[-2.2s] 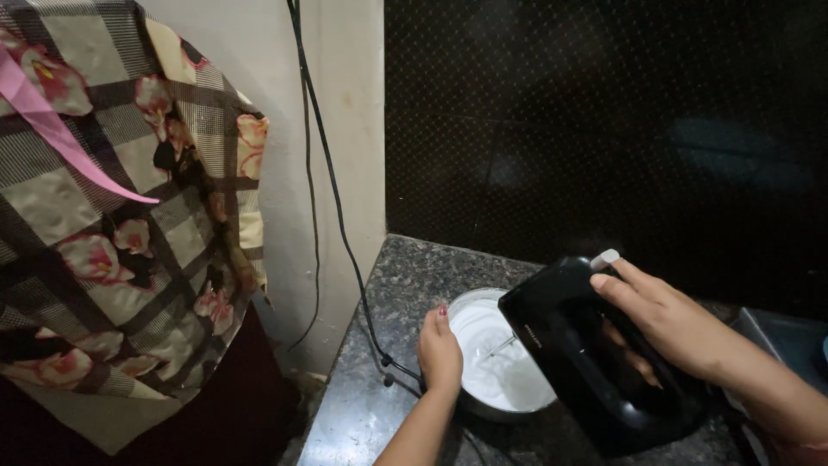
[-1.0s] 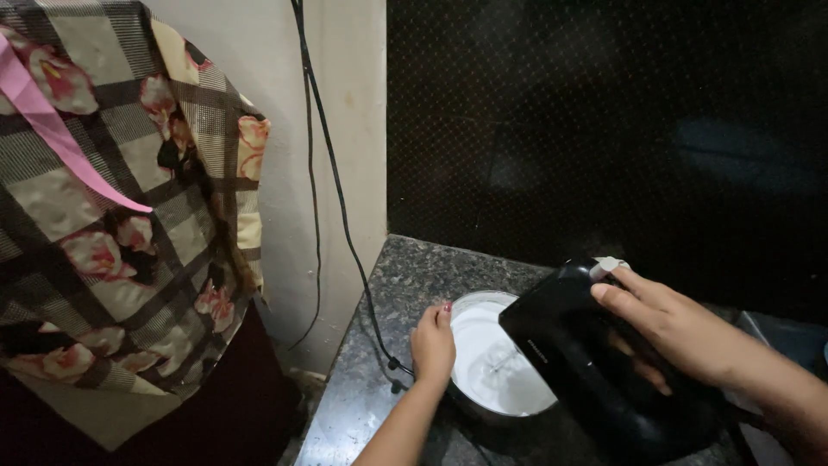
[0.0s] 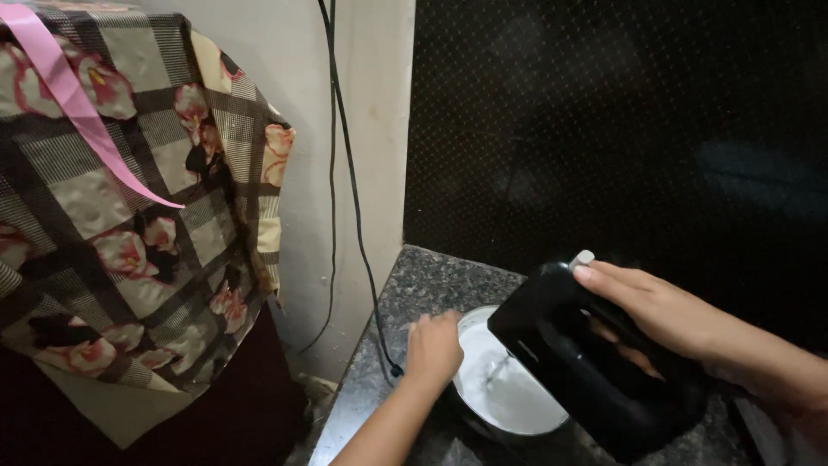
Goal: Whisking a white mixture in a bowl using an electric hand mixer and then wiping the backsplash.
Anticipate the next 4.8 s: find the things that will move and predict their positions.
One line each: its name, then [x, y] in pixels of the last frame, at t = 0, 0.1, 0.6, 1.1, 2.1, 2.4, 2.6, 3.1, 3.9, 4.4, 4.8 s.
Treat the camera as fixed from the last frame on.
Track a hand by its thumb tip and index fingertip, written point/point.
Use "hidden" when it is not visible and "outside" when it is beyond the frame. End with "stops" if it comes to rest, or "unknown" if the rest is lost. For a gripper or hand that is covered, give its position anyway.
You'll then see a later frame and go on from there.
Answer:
black electric hand mixer: [595, 356] [604, 361] [616, 337] [606, 367] [627, 355] [587, 336] [606, 353] [598, 344] [627, 343] [631, 351] [619, 353]
left hand: [445, 335]/[453, 321] [444, 329]/[451, 318] [449, 358]/[446, 348] [439, 345]/[444, 325] [438, 354]/[447, 321] stops
right hand: [572, 262]/[565, 288] [587, 271]/[580, 291] [616, 246]/[614, 292] [573, 312]/[586, 309] [622, 321]/[606, 278] [576, 312]/[575, 275] [599, 325]/[581, 290] [586, 317]/[573, 278] [613, 319]/[598, 263] [616, 320]/[599, 276] [608, 325]/[594, 279]

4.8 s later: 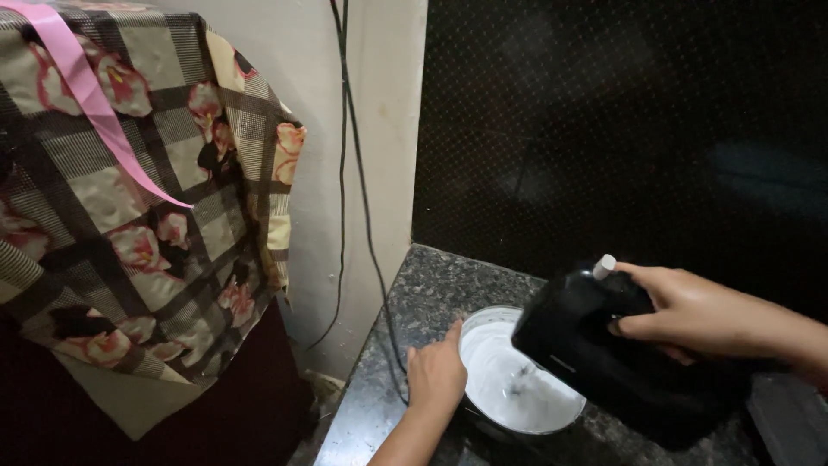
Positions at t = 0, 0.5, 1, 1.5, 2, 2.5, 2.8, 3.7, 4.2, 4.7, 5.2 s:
black electric hand mixer: [626, 355] [606, 349] [594, 327] [642, 349] [598, 343] [651, 355] [608, 337] [630, 363] [615, 359] [595, 340] [600, 348]
right hand: [615, 327]/[601, 281] [601, 326]/[578, 284] [588, 311]/[575, 261] [635, 323]/[615, 272] [587, 315]/[568, 276] [631, 325]/[618, 289] [590, 305]/[591, 276] [619, 319]/[622, 269] [610, 312]/[613, 269] [595, 301]/[601, 257] [594, 303]/[599, 260]

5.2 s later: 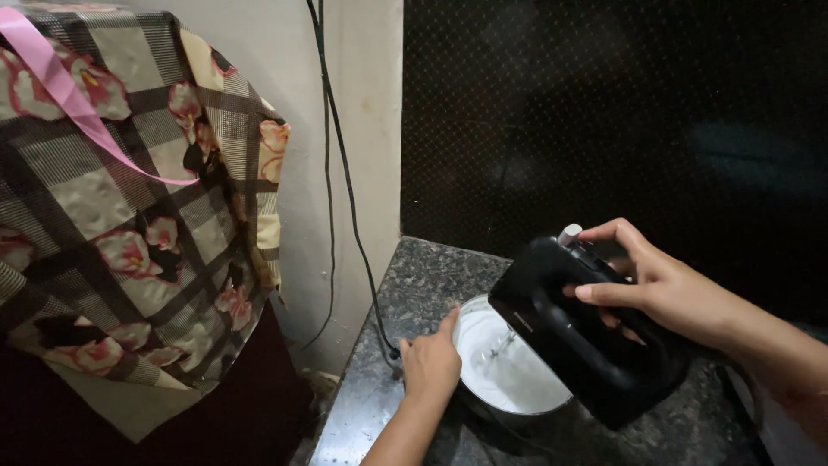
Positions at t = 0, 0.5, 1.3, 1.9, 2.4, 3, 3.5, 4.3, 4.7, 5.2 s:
black electric hand mixer: [586, 330] [623, 353] [568, 319] [627, 349] [619, 353] [605, 355] [605, 356] [603, 359] [623, 348] [651, 384]
right hand: [578, 285]/[583, 242] [608, 304]/[617, 263] [572, 279]/[568, 235] [608, 303]/[623, 263] [608, 304]/[623, 261] [600, 306]/[610, 269] [600, 307]/[604, 274] [602, 316]/[604, 280] [641, 317]/[652, 256] [676, 382]/[690, 317]

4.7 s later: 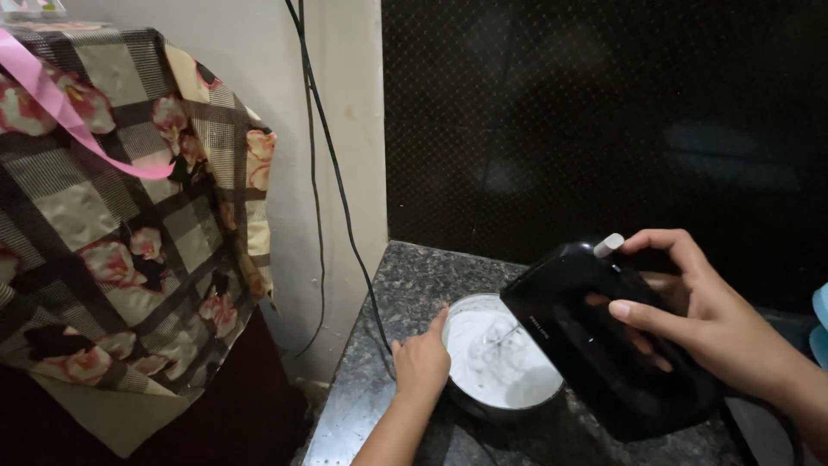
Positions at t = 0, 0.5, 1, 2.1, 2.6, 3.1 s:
black electric hand mixer: [607, 339] [636, 375] [651, 395] [601, 410] [612, 421] hidden
right hand: [621, 309]/[631, 249] [659, 371]/[671, 307] [691, 434]/[709, 358] [664, 436]/[658, 399] outside/[656, 438] unknown

